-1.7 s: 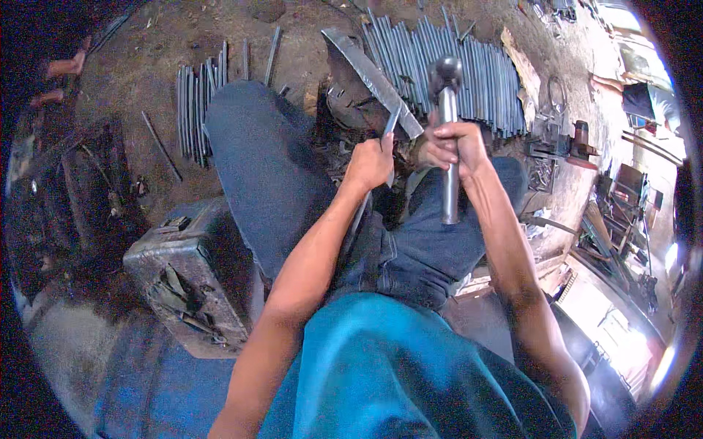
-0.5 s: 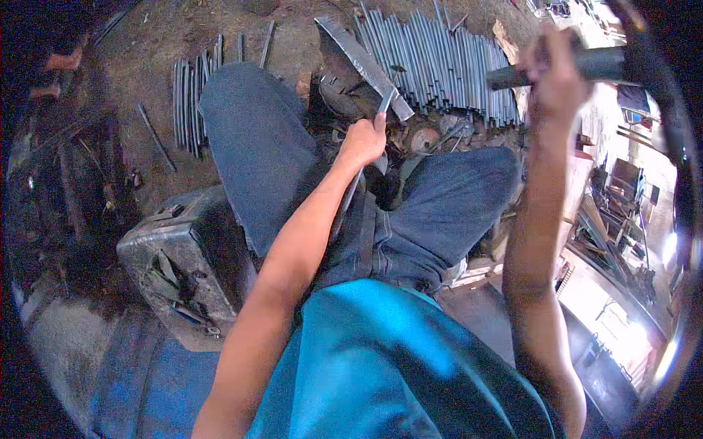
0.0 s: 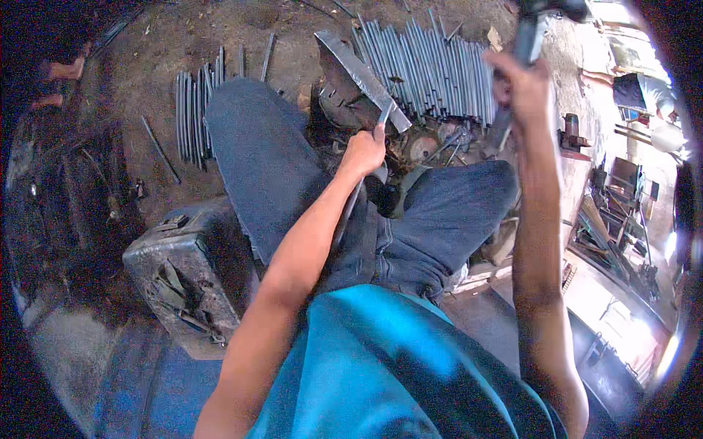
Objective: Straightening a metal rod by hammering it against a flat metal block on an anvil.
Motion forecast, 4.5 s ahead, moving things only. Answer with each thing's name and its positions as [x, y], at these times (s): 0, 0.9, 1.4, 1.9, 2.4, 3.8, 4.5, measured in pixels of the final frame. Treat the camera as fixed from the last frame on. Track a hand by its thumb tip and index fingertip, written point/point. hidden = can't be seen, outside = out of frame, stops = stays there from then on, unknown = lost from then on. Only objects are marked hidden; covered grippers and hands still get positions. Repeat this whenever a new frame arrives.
ball-peen hammer with steel handle: [524, 57] [595, 43] [418, 130] [423, 174] [394, 167] hidden hidden
gray metal rod: [365, 165] [369, 165] [356, 167] [324, 175] [321, 175] [496, 217] [483, 229]
left hand: [382, 123]/[371, 144] [384, 124]/[374, 147] [372, 119]/[364, 140] [327, 116]/[334, 141] [327, 121]/[333, 145] [161, 187]/[234, 145] [227, 260]/[295, 107]
right hand: [488, 59]/[495, 63] [545, 18]/[546, 29] [405, 142]/[414, 145] [412, 157]/[419, 166] [398, 155]/[388, 157] [593, 172]/[602, 103] [567, 283]/[608, 154]

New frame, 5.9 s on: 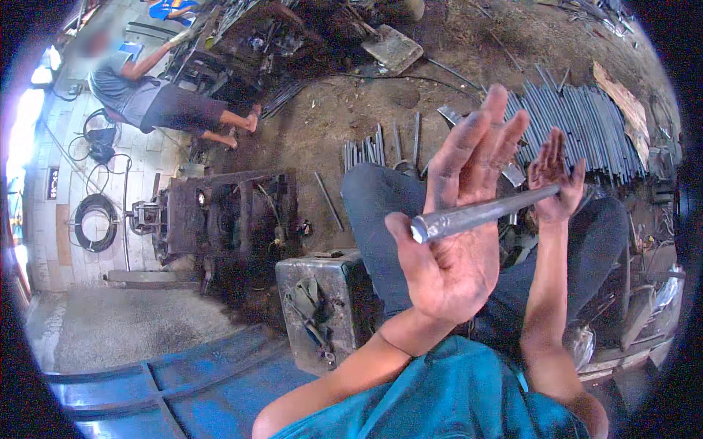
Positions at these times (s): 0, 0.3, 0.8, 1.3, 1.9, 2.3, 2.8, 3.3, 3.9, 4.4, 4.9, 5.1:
gray metal rod: [489, 212] [492, 210] [469, 228] [503, 225] [460, 182] [452, 170] [442, 178] [456, 172] [501, 180] [475, 180] [441, 180] [406, 179]
left hand: [371, 242]/[476, 107] [367, 214]/[467, 121] [409, 237]/[501, 244] [548, 248]/[546, 199] [458, 186]/[437, 154] [331, 147]/[354, 144] [324, 147]/[348, 156] [315, 163]/[345, 156] [326, 222]/[408, 95] [310, 190]/[339, 119] [365, 163]/[379, 160] [327, 161]/[336, 159]
right hand: [585, 162]/[562, 132] [612, 173]/[598, 135] [539, 163]/[509, 146] [511, 170]/[475, 162] [551, 159]/[522, 143] [614, 159]/[579, 108] [632, 174]/[589, 103] [614, 164]/[581, 115] [594, 166]/[570, 129] [633, 181]/[606, 127] [580, 176]/[531, 110] [552, 161]/[515, 118]

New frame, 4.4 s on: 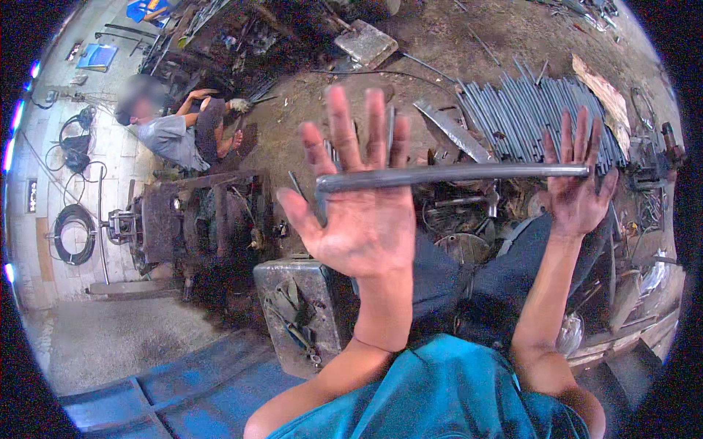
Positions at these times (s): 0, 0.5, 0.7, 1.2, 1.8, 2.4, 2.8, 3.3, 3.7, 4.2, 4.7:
gray metal rod: [453, 173] [415, 175] [381, 176] [354, 146] [326, 116] stops
left hand: [279, 193]/[308, 114] [339, 160]/[353, 156] [299, 160]/[308, 157] [287, 167]/[297, 159] [520, 209]/[521, 207] [509, 208]/[512, 215] [492, 201]/[496, 207] [496, 198]/[497, 211] [463, 149]/[467, 150] [464, 107]/[467, 112] [457, 104]/[458, 109]
right hand: [619, 170]/[590, 117] [567, 167]/[513, 100] [536, 151]/[496, 108] [533, 130]/[493, 106] [513, 128]/[470, 112] [472, 141]/[454, 151] [450, 168]/[458, 169] [456, 166]/[459, 167] [474, 151]/[471, 155] [473, 131]/[468, 130] [515, 129]/[512, 134]

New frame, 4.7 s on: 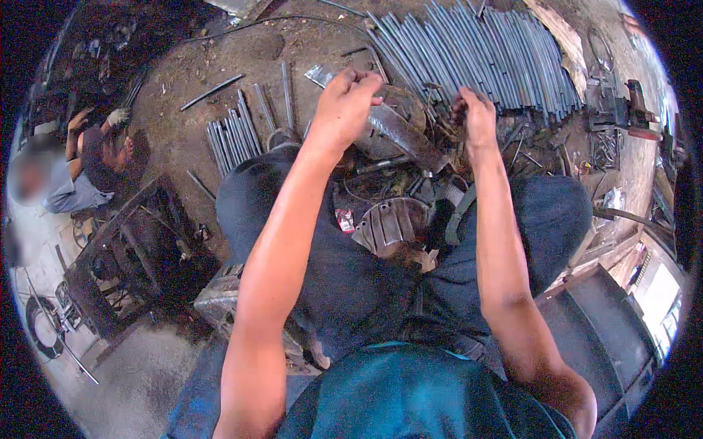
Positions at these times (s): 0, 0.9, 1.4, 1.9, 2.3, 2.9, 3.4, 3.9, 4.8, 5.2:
gray metal rod: hidden hidden [462, 95] [487, 108] [454, 170] [381, 143] [375, 154] [377, 153] [380, 153] [384, 156]
left hand: [375, 78]/[377, 79] [384, 98]/[383, 103] [407, 103]/[404, 103] [421, 139]/[408, 121] [449, 200]/[439, 173] [389, 146]/[368, 153] [385, 156]/[367, 164] [387, 155]/[365, 162] [392, 165]/[371, 157] [394, 162]/[370, 165]
right hand: [460, 90]/[455, 96] [436, 102]/[441, 96] [458, 97]/[466, 96] [488, 114]/[501, 109] [497, 162]/[495, 144] [555, 98]/[491, 76] [530, 80]/[464, 76] [490, 97]/[464, 102] [454, 157]/[459, 146] [447, 159]/[452, 151]

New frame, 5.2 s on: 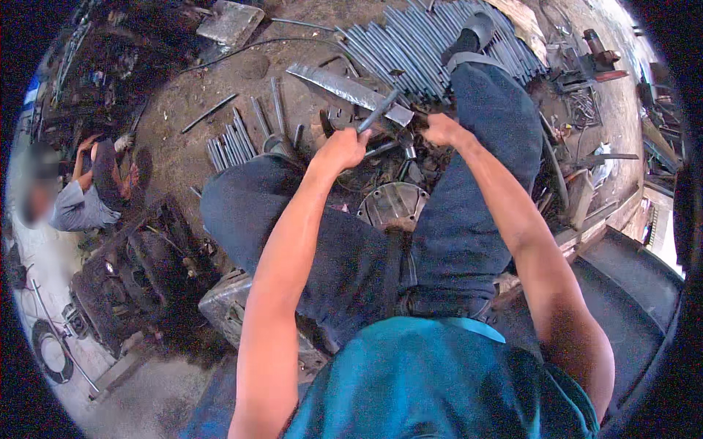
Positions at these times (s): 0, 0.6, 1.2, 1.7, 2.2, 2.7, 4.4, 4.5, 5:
ball-peen hammer with steel handle: [386, 147] hidden hidden [386, 189] [425, 154] [425, 135] [423, 130] [424, 127] outside
gray metal rod: [359, 131] [358, 135] [367, 138] [368, 139] [363, 126] [352, 130] [347, 142] stops
left hand: [367, 131]/[349, 143] [364, 135]/[347, 148] [371, 138]/[353, 146] [373, 140]/[355, 150] [370, 126]/[353, 137] [361, 132]/[346, 144] [358, 138]/[344, 155] stops
right hand: [420, 130]/[424, 125] [405, 162]/[404, 166] [381, 169]/[378, 174] [399, 159]/[394, 161] [421, 127]/[418, 129] [406, 135]/[420, 142] [408, 130]/[418, 138] [407, 134]/[416, 139] [401, 2]/[424, 5]

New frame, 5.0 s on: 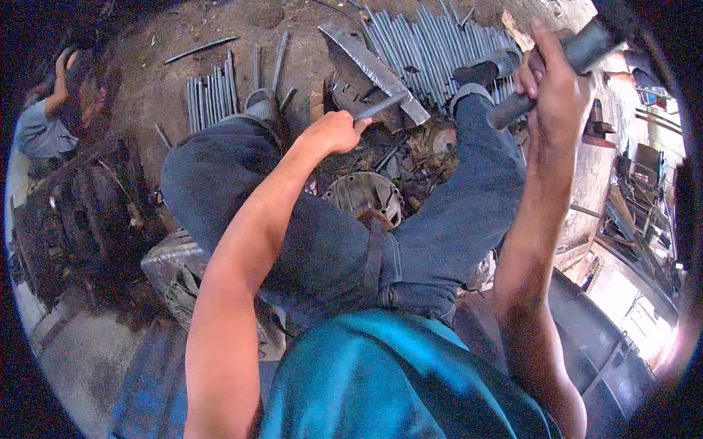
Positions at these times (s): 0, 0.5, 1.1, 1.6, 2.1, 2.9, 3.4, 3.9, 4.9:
ball-peen hammer with steel handle: [577, 55] [465, 112] [433, 130] [620, 74] [474, 91] [454, 84] [477, 94] [573, 54] [608, 46]
left hand: [372, 120]/[344, 134] [371, 120]/[343, 136] [376, 110]/[348, 125] [372, 110]/[342, 138] [370, 115]/[346, 142] [364, 107]/[345, 135] [367, 103]/[345, 133] [358, 100]/[346, 123] [363, 105]/[350, 137]
right hand: [517, 34]/[529, 47] [445, 122]/[452, 130] [423, 136]/[429, 139] [569, 28]/[578, 44] [453, 101]/[458, 106] [433, 91]/[439, 99] [441, 88]/[449, 100] [531, 33]/[544, 49] [565, 18]/[576, 43]

